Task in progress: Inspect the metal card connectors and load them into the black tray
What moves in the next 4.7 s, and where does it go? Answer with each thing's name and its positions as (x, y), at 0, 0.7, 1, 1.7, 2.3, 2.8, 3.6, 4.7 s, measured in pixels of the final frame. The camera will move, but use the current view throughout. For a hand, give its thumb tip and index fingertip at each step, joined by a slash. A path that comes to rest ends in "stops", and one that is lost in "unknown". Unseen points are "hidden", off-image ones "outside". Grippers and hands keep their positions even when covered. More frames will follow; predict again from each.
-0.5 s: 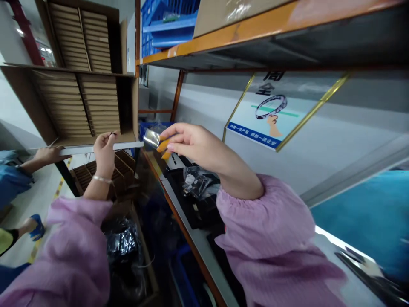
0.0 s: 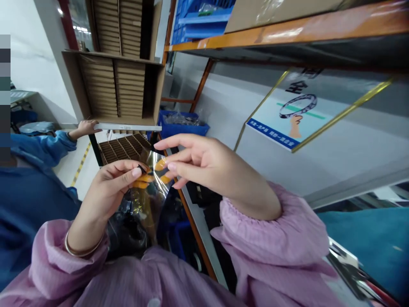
amber translucent film strip: (151, 186) (106, 222) (96, 228) (91, 243) outside outside outside outside
small black SIM card tray: (142, 169) (104, 194) (96, 208) (88, 220) outside outside outside outside
left hand: (142, 169)/(140, 167) (109, 192)/(110, 193) (100, 208)/(103, 207) (88, 226)/(94, 217) outside/(32, 295) unknown
right hand: (166, 166)/(153, 149) (125, 187)/(118, 176) (105, 208)/(97, 204) (94, 222)/(93, 213) outside outside outside outside

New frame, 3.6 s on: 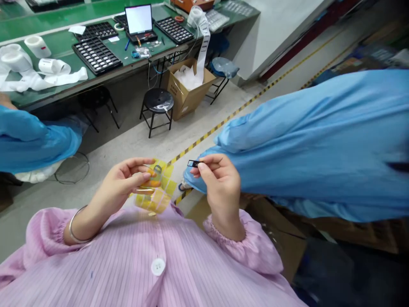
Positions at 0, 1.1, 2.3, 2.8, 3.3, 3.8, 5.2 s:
amber translucent film strip: (155, 188) (143, 52) (164, 51) (167, 49) (168, 47) (168, 48) (166, 53)
small black SIM card tray: (194, 164) (167, 50) stops
left hand: (153, 171)/(153, 161) (141, 45)/(138, 55) (162, 48)/(159, 52) (165, 46)/(162, 51) (168, 45)/(167, 50) (169, 46)/(169, 50) (170, 53)/(169, 55)
right hand: (198, 161)/(201, 162) (169, 48)/(169, 52) (170, 53)/(172, 53) (173, 43)/(173, 45) (171, 46)/(171, 43) (172, 47)/(170, 44) unknown

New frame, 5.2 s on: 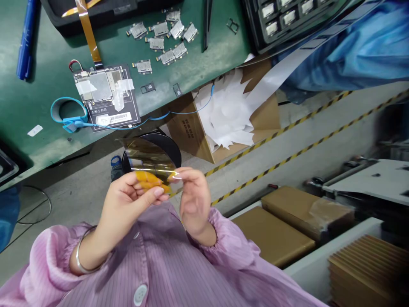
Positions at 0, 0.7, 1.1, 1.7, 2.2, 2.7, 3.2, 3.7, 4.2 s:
amber translucent film strip: (151, 164) (148, 172) (130, 159) (159, 176) (162, 170) (163, 167) (167, 165) (154, 178) (153, 180)
left hand: (164, 188)/(160, 181) (155, 190)/(148, 167) (164, 200)/(134, 151) (129, 192)/(132, 189) (112, 181)/(126, 168) (121, 178)/(131, 164) (122, 179)/(131, 163) (161, 171)/(154, 171) (158, 159)/(157, 164)

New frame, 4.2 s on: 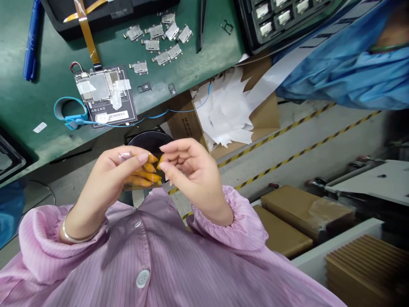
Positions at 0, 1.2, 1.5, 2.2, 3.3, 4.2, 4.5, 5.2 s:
amber translucent film strip: (146, 172) (139, 186) (139, 190) (139, 190) hidden hidden hidden hidden
left hand: (150, 154)/(151, 158) (142, 170)/(142, 179) (148, 178)/(146, 178) (151, 181)/(150, 179) unknown
right hand: (160, 164)/(162, 151) (147, 172)/(144, 175) (149, 175)/(145, 179) (152, 176)/(152, 179) unknown

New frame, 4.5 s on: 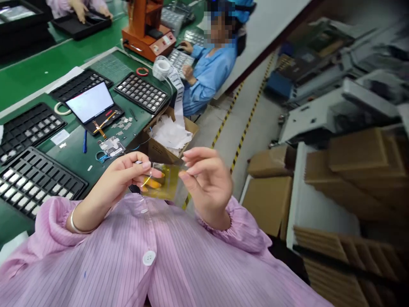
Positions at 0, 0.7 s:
right hand: (182, 170)/(190, 173) outside

